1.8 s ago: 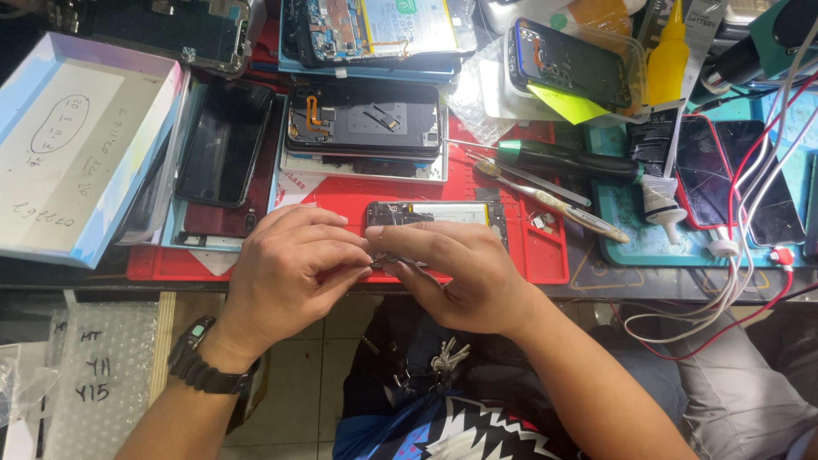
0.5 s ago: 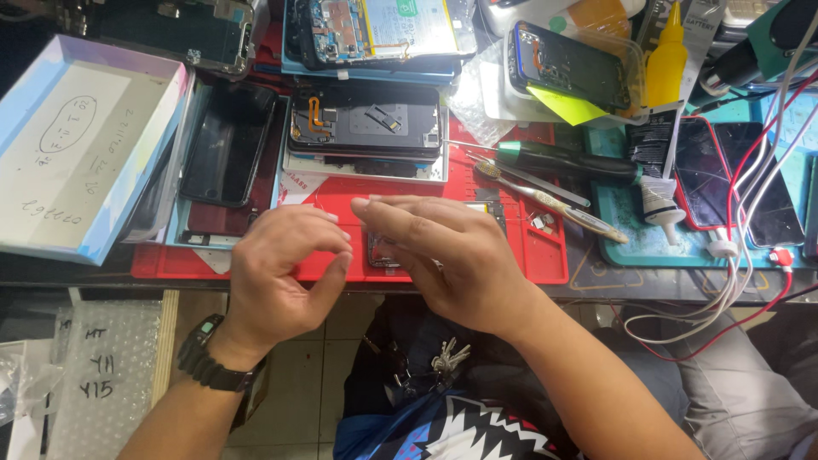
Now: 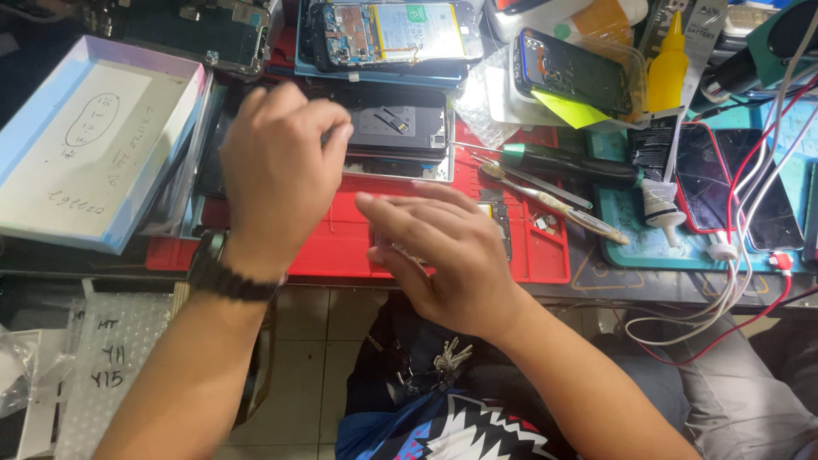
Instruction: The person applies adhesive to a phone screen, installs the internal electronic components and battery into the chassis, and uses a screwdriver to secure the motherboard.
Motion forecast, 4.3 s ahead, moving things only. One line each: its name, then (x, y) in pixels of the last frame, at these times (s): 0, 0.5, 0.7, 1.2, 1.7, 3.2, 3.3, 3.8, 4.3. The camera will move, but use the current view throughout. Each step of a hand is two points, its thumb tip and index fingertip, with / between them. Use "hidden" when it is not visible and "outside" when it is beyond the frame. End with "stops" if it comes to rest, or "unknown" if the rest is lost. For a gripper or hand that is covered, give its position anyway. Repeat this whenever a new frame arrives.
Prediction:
left hand: (347, 128)/(342, 124) (352, 89)/(353, 93) (353, 88)/(353, 96) (355, 92)/(346, 97) (343, 207)/(340, 198) (383, 267)/(371, 259) (382, 267)/(371, 258) (385, 270)/(372, 257) (385, 287)/(380, 255)
right hand: (375, 244)/(362, 203) (372, 247)/(358, 206) (371, 247)/(353, 204) (367, 244)/(351, 203) (374, 257)/(353, 195) (400, 260)/(396, 203) (396, 261)/(401, 203) (401, 259)/(391, 213) (402, 258)/(387, 218)

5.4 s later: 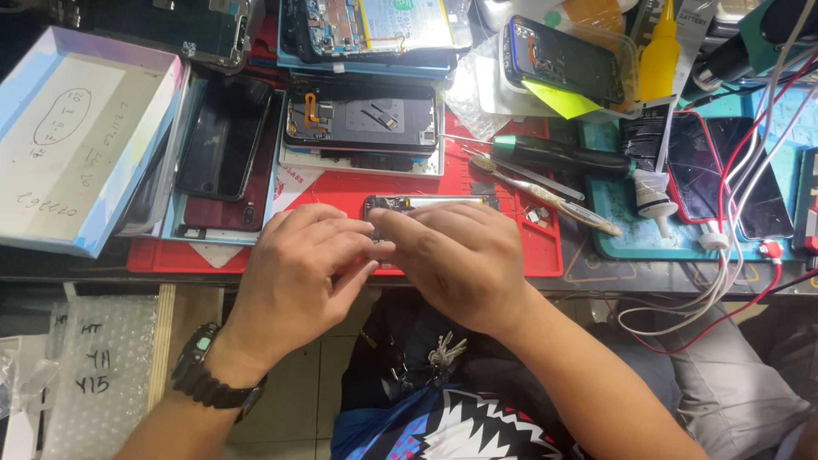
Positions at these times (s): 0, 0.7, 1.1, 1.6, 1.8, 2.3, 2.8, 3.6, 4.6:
small black flex cable pieces: (380, 116) (380, 116) (380, 116) (380, 116) (380, 116) (380, 116) (400, 120) (468, 165) (484, 253)
left hand: (369, 264)/(366, 248) (373, 274)/(375, 262) (372, 279)/(374, 262) (372, 283)/(374, 266) (368, 282)/(375, 268) (380, 152)/(382, 148) (392, 118)/(388, 109) (450, 156)/(446, 152) (464, 251)/(466, 242)
right hand: (385, 250)/(376, 211) (390, 247)/(366, 204) (379, 242)/(363, 202) (388, 248)/(363, 206) (379, 251)/(356, 219) (500, 170)/(491, 152) (498, 181)/(484, 156) (466, 195)/(472, 154) (474, 262)/(476, 244)

